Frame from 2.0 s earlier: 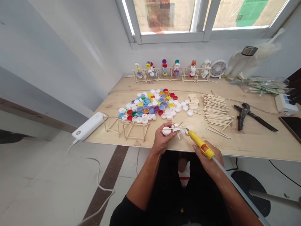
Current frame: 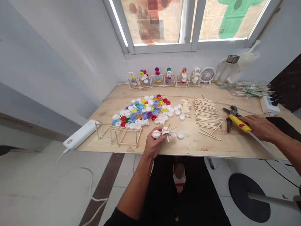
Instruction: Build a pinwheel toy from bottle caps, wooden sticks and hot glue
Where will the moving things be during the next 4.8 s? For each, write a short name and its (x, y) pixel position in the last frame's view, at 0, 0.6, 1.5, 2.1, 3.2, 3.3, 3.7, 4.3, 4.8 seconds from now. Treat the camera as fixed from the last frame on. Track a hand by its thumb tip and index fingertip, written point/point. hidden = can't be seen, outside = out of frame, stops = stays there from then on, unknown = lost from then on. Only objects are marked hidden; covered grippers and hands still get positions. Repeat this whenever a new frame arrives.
white bottle cap: (181, 135) (181, 135) (181, 132) (176, 132) (177, 133) (177, 132) (174, 132) stops
right hand: (239, 128)/(237, 121) (200, 138)/(198, 132) (180, 137)/(179, 129) (174, 135)/(173, 128) (176, 135)/(175, 130) (175, 136)/(175, 131) (177, 137)/(175, 130) (175, 134)/(172, 134) (174, 133)/(173, 135)

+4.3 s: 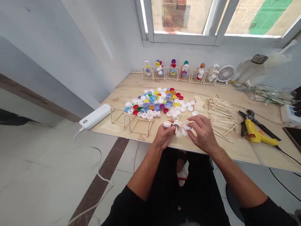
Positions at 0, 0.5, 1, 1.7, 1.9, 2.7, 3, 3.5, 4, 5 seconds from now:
white cap and stick pinwheel: (177, 126) (177, 126) (177, 125) (181, 129) (185, 132) (187, 131) (186, 130) (184, 129) (183, 128) (181, 129)
white bottle cap: (187, 127) (187, 127) (186, 127) (188, 133) hidden hidden hidden hidden hidden hidden
left hand: (176, 128)/(174, 123) (176, 128)/(174, 122) (176, 128)/(174, 123) (182, 134)/(181, 127) (187, 138)/(185, 129) (186, 136)/(186, 127) (186, 134)/(187, 127) (183, 132)/(182, 128) (185, 131)/(182, 127) (182, 133)/(181, 126)
right hand: (190, 129)/(187, 129) (189, 128)/(187, 130) (188, 129)/(187, 129) (191, 131)/(190, 124) (188, 134)/(186, 125) (190, 130)/(190, 128) (188, 130)/(189, 130) (190, 129)/(190, 123) (187, 134)/(184, 131) (186, 138)/(182, 138)

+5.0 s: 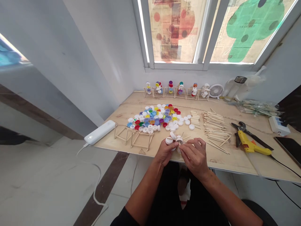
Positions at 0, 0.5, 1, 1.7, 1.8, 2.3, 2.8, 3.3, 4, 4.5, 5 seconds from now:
yellow hot glue gun: (248, 143) (248, 143) (248, 143) (248, 143) (248, 143) (248, 143) (248, 143) (246, 141) (217, 147) (205, 154) (204, 155)
white cap and stick pinwheel: (178, 141) (173, 138) (172, 138) (173, 139) (173, 139) (175, 139) (174, 140) (175, 140) (176, 140) stops
white bottle cap: (191, 127) (191, 127) (191, 128) (189, 137) (188, 140) (187, 141) stops
left hand: (179, 144)/(179, 138) (174, 141)/(174, 137) (172, 141)/(171, 137) (173, 143)/(172, 137) (173, 142)/(172, 137) (175, 142)/(174, 137) (174, 143)/(172, 137) (174, 143)/(173, 137) (176, 145)/(175, 138) stops
right hand: (183, 148)/(179, 149) (195, 134)/(193, 131) (192, 132)/(191, 132) (188, 140)/(188, 136) (187, 143)/(186, 138) (190, 146)/(189, 139) (250, 148)/(250, 141) (250, 149)/(248, 142) (213, 152)/(210, 149) (201, 160)/(199, 159) (199, 160)/(199, 160)

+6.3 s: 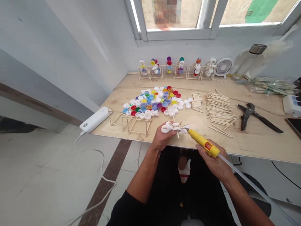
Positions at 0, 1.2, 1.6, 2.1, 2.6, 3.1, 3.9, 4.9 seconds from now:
yellow hot glue gun: (203, 143) (205, 143) (242, 127) (254, 122) (249, 124) (251, 126) stops
white bottle cap: (186, 128) (186, 128) (186, 128) (186, 128) (186, 128) (186, 128) (192, 125) (185, 126)
right hand: (198, 146)/(204, 152) (200, 146)/(207, 153) (230, 131)/(236, 134) (254, 127)/(253, 123) (254, 132)/(254, 121) (200, 132)/(198, 126) (192, 130)/(192, 125) (186, 129)/(186, 124)

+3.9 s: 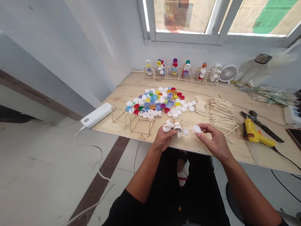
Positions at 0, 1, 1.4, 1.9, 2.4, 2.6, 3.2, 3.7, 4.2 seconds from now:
white bottle cap: (197, 129) (190, 129) (191, 131) (191, 131) (189, 130) (187, 129) stops
right hand: (197, 133)/(197, 128) (190, 132)/(190, 127) (191, 133)/(191, 130) (191, 134)/(191, 131) (193, 134)/(193, 129) (190, 133)/(190, 129) (187, 130)/(187, 130) stops

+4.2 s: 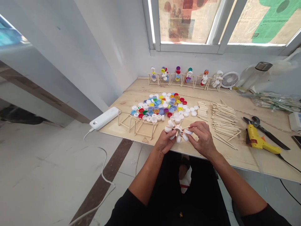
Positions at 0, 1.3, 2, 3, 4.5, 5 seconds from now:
right hand: (188, 134)/(188, 134) (287, 157)/(264, 144) unknown

